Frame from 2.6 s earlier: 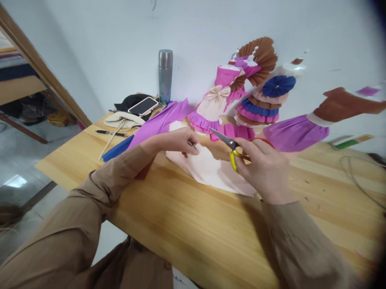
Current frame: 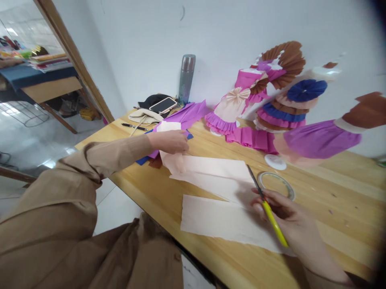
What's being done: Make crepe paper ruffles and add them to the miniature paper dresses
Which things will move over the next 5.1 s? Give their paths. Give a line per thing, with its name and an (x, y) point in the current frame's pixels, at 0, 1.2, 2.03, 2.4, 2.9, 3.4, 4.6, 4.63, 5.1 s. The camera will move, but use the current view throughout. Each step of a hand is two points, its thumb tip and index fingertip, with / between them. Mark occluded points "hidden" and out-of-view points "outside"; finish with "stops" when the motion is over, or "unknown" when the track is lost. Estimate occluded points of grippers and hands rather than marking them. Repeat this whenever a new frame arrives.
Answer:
yellow and red handled scissors: (265, 204) (247, 201) (247, 203) (247, 206) (245, 205) (250, 205) (323, 201) (328, 201) (302, 198)
large pale pink crepe paper sheet: (202, 172) (186, 170) (172, 144) (162, 132) (162, 136) (170, 140) (164, 139) stops
pale pink crepe paper strip: (226, 222) (226, 222) (226, 222) (226, 222) (226, 222) (226, 222) (226, 222) (226, 222) (242, 210)
left hand: (179, 147)/(177, 154) (167, 165)/(166, 165) (176, 127)/(176, 130) (161, 116)/(163, 118) (160, 128)/(159, 129) (174, 127)/(177, 130) (184, 122)/(185, 121) (184, 122)/(185, 121) (208, 195)/(205, 196)
right hand: (251, 204)/(252, 192) (241, 204)/(238, 192) (242, 207)/(237, 192) (242, 208)/(236, 193) (244, 207)/(235, 192) (249, 204)/(239, 193) (300, 198)/(304, 187) (309, 197)/(310, 187) (289, 198)/(298, 187)

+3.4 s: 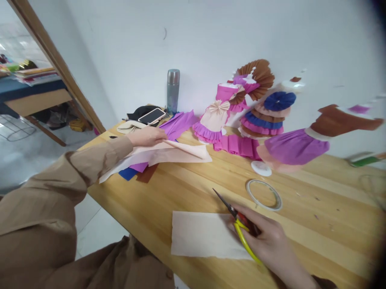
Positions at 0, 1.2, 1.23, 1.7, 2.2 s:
yellow and red handled scissors: (238, 219) (302, 212) (307, 212) (286, 207) (279, 205)
large pale pink crepe paper sheet: (157, 153) (149, 154) stops
pale pink crepe paper strip: (210, 235) (210, 235) (210, 235) (228, 227) (206, 177)
left hand: (162, 139)/(165, 142) (170, 134)/(172, 133) (170, 134)/(172, 133) (198, 210)/(194, 211) (187, 161)/(190, 158)
right hand: (237, 218)/(227, 206) (282, 210)/(285, 198) (289, 209)/(290, 197) (274, 208)/(282, 195) (274, 207)/(271, 194)

